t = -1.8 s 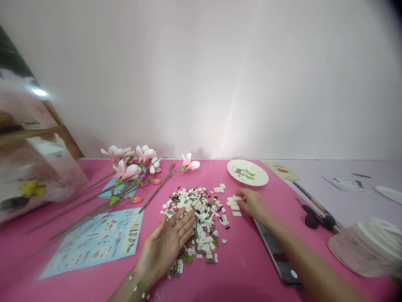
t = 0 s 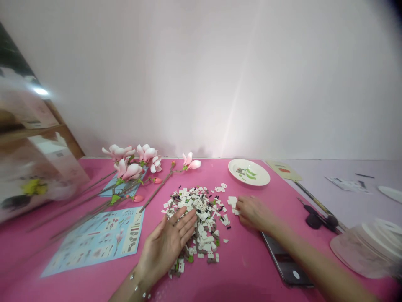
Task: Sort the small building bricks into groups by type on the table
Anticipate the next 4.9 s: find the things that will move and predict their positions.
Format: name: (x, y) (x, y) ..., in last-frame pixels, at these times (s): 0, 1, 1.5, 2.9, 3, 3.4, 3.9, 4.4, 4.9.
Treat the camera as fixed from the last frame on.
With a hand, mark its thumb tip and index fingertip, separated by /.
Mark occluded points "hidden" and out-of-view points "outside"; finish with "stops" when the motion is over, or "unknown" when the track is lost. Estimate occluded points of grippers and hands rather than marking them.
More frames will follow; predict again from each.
round white brick plate: hidden hidden hidden hidden hidden hidden hidden (235, 192) (223, 186)
left hand: (167, 214)/(186, 207) (167, 214)/(187, 208) (167, 213)/(185, 207) (174, 215)/(172, 204) (175, 217)/(172, 204) (173, 219)/(171, 205) (172, 219)/(170, 206) (174, 218)/(171, 206) (161, 209)/(163, 204)
right hand: (244, 211)/(243, 214) (232, 202)/(233, 191) (230, 200)/(229, 191) (210, 204)/(204, 198) (203, 208)/(196, 204) (185, 201)/(184, 205) (181, 203)/(183, 201) (238, 194)/(235, 195) (227, 189)/(221, 190)

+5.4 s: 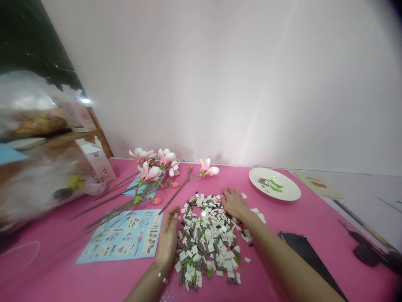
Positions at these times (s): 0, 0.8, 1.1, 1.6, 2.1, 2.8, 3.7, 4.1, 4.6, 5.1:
pile of small mixed building bricks: (207, 238) (207, 238) (207, 238) (207, 238) (207, 238) (207, 238) (207, 238) (208, 244) (209, 248) (212, 240)
round white brick plate: hidden hidden hidden (218, 210) (224, 204) (233, 196) (239, 199) stops
left hand: (176, 213)/(179, 208) (195, 227)/(193, 212) (195, 229)/(195, 215) (193, 229)/(194, 215) (192, 229)/(194, 216) (193, 229)/(194, 216) (192, 229)/(194, 217) (186, 219)/(186, 208) (194, 226)/(196, 214) (188, 220)/(195, 216)
right hand: (222, 196)/(221, 189) (230, 218)/(223, 210) (231, 211)/(223, 202) (221, 212)/(217, 217) (227, 204)/(226, 209) (235, 196)/(231, 196) (214, 200)/(208, 200) (191, 206)/(187, 200) (209, 233)/(200, 230) outside/(180, 301)

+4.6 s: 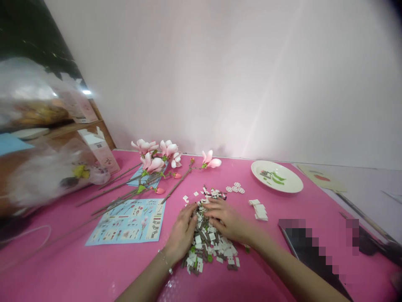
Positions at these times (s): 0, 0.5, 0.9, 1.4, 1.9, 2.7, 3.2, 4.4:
pile of small mixed building bricks: (210, 235) (214, 228) (212, 224) (209, 227) (213, 229) stops
small pinkish-white petal brick: hidden hidden hidden hidden hidden (226, 217) (229, 218) (251, 224)
left hand: (196, 215)/(198, 204) (190, 209)/(197, 205) (188, 207)/(194, 206) (179, 206)/(185, 205) (180, 206)/(183, 206) (189, 226)/(194, 223) (201, 218)/(198, 217) (190, 209)/(187, 210)
right hand: (211, 221)/(202, 219) (191, 293)/(183, 281) (216, 250)/(209, 250) (224, 226)/(218, 227) (222, 283)/(223, 291) (227, 215)/(225, 217) (230, 218)/(227, 215) (256, 224)/(248, 223)

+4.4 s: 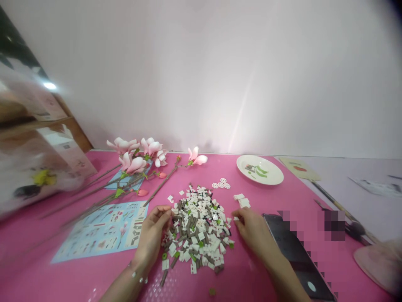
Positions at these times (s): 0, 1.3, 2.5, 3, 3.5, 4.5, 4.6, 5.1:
small pinkish-white petal brick: hidden hidden (230, 209) (226, 208) (226, 197) stops
left hand: (172, 210)/(170, 210) (177, 215)/(181, 209) stops
right hand: (240, 218)/(233, 218) (206, 217)/(203, 221) (236, 208)/(231, 212) (226, 209)/(227, 213) (228, 196)/(228, 200) (226, 213)/(227, 219) (224, 215)/(224, 221) (204, 208)/(203, 208)

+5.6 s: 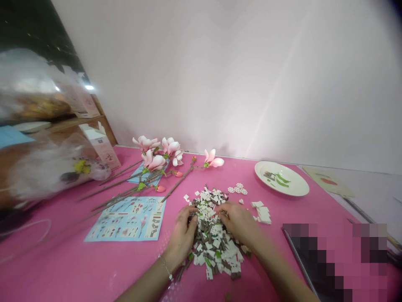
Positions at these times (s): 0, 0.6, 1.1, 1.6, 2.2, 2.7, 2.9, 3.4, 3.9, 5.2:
small pinkish-white petal brick: hidden (218, 199) (238, 201) (238, 203) (244, 203) stops
flat white rectangular brick: hidden hidden hidden hidden hidden hidden hidden (205, 210) (219, 201) (259, 243)
small white square brick: hidden hidden hidden hidden hidden hidden hidden (197, 212) (187, 208) hidden
left hand: (195, 216)/(199, 211) (195, 215)/(198, 211) (195, 215)/(198, 211) (196, 216)/(198, 211) (196, 215)/(198, 211) (195, 215)/(198, 211) (194, 213)/(197, 209) (194, 207)/(202, 204) (187, 207)/(191, 201) (192, 209)/(192, 203)
right hand: (222, 212)/(218, 215) (223, 198)/(223, 200) (241, 200)/(237, 201) (240, 198)/(239, 202) (214, 197)/(212, 199) (216, 196)/(213, 199) (213, 198)/(212, 202) (203, 203)/(203, 213) (222, 199)/(218, 200) (218, 245)/(223, 219)

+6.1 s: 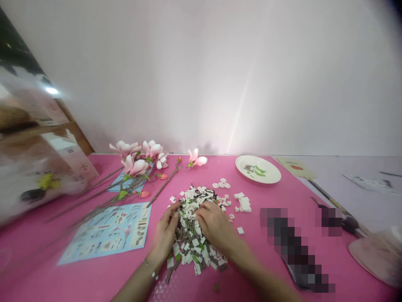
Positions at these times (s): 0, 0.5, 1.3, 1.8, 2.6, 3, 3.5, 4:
right hand: (201, 212)/(199, 220) (250, 221)/(247, 228) (239, 218)/(236, 224) (233, 221)/(234, 229) (235, 239)/(230, 240) (241, 269)/(229, 259) outside unknown

